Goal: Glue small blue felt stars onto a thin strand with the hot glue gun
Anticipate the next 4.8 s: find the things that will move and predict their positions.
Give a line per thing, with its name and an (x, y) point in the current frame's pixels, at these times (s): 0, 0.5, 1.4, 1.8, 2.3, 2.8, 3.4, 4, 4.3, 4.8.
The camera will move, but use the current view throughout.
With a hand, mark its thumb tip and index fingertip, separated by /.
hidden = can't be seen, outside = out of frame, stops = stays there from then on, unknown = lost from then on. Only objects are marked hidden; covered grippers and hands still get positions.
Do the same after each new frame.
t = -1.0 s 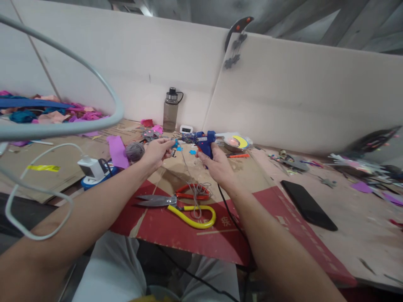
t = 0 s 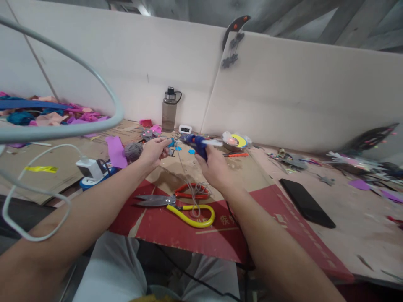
blue hot glue gun: (199, 144) (215, 158) (225, 163) stops
small blue felt star: (172, 143) (179, 145) (185, 150) (185, 150) (185, 150) (189, 156) (191, 157) (188, 155) (190, 157) (193, 158)
thin grey yarn strand: (193, 189) (194, 189) (197, 191) (198, 190) (198, 190) stops
left hand: (174, 141)/(169, 143) (182, 143)/(176, 146) (187, 149)/(181, 152) (187, 149)/(181, 151) (187, 149)/(182, 152) (190, 154)/(188, 155) (191, 156)/(190, 157) (189, 154)/(186, 154) (191, 156)/(188, 157) (194, 160)/(193, 158)
right hand: (197, 154)/(195, 145) (215, 160)/(224, 161) (194, 150)/(194, 155) (194, 149)/(193, 156) (194, 149)/(196, 155) (194, 148)/(196, 155) (194, 148)/(195, 157) (199, 153)/(198, 154) (196, 150)/(198, 156) (195, 150)/(195, 157)

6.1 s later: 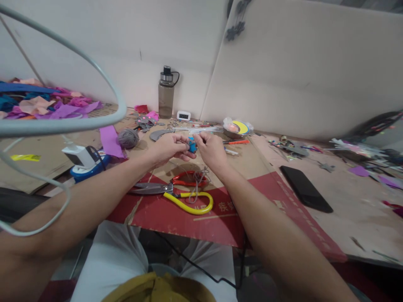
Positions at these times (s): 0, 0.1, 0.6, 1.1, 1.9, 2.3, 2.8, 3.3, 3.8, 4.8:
right hand: (195, 134)/(198, 147) (196, 133)/(198, 145) (197, 134)/(200, 144) (198, 133)/(199, 144) (192, 143)/(195, 146) (190, 142)/(192, 142) (194, 137)/(195, 143) stops

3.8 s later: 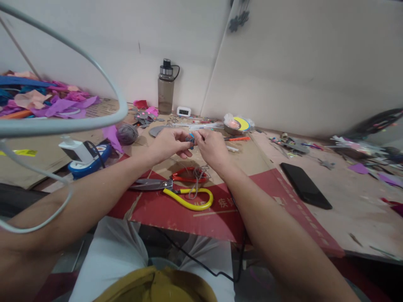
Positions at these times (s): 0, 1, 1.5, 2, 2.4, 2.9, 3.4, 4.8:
small blue felt star: (192, 138) (189, 139) (190, 141) (191, 142) (190, 144) (189, 140) (188, 140) (183, 139)
left hand: (197, 145)/(194, 144) (193, 138)/(191, 139) (194, 138)/(192, 140) (195, 141)/(194, 141) (194, 142)/(195, 142) (192, 142)/(190, 142) (191, 136)/(189, 138) (185, 135)/(184, 135)

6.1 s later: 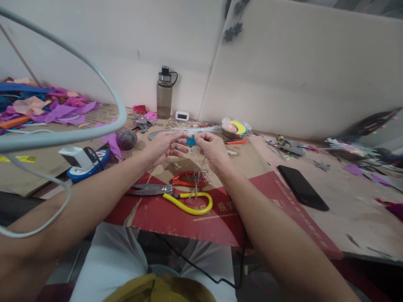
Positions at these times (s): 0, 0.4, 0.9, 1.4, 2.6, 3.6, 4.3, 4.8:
blue hot glue gun: (222, 149) (222, 149) (222, 149) (222, 149) hidden (206, 120) (199, 123) (197, 125)
small blue felt star: (191, 142) (188, 146) (188, 145) (185, 148) (157, 117) (168, 129) stops
thin grey yarn strand: (198, 178) (198, 178) (198, 177) (197, 178) (190, 177) stops
left hand: (187, 132)/(189, 137) (189, 140)/(187, 145) (186, 135)/(187, 141) (189, 142)/(186, 146) (154, 113)/(154, 115) (169, 122)/(166, 126) stops
right hand: (194, 138)/(196, 141) (190, 142)/(192, 146) (191, 142)/(193, 146) (187, 144)/(188, 148) (191, 140)/(187, 150) (200, 139)/(198, 127) (191, 137)/(191, 131) (190, 140)/(190, 134)

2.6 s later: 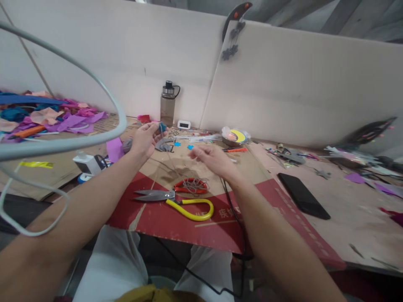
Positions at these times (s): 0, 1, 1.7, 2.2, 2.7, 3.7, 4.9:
blue hot glue gun: hidden (206, 131) (200, 133) (199, 135) (198, 136) (195, 137) (219, 159)
small blue felt star: (162, 128) (172, 138) (173, 136) (173, 136) (173, 136) (172, 135) (182, 140)
left hand: (159, 123)/(159, 125) (173, 132)/(170, 135) (173, 131)/(172, 134) (174, 132)/(172, 134) (173, 130)/(170, 134) (172, 130)/(169, 134) (179, 138)/(179, 137)
right hand: (193, 149)/(190, 158) (201, 148)/(200, 137) (194, 146)/(193, 140) (193, 148)/(192, 143) (194, 148)/(193, 138) (192, 149)/(190, 144) (178, 146)/(190, 141)

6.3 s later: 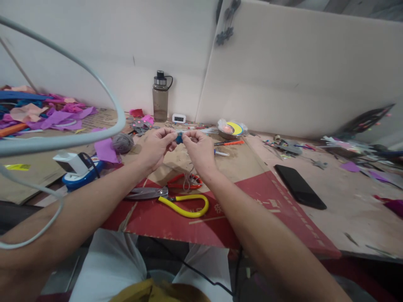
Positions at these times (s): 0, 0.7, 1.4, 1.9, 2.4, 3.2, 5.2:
small blue felt star: (179, 138) (179, 140) (180, 142) (177, 139) (177, 141) (180, 143) (147, 125)
thin grey yarn strand: (190, 180) (190, 181) (191, 181) (192, 181) (193, 181) (193, 181) (176, 169)
left hand: (180, 133)/(175, 136) (182, 137)/(177, 139) (183, 139)/(180, 141) (178, 139)/(176, 137) (179, 139)/(176, 138) (183, 141)/(178, 143) (148, 122)/(143, 127)
right hand: (183, 135)/(182, 138) (181, 139)/(182, 140) (182, 140)/(183, 142) (184, 140)/(184, 143) (183, 138)/(184, 138) (185, 140)/(184, 142) (181, 214)/(164, 193)

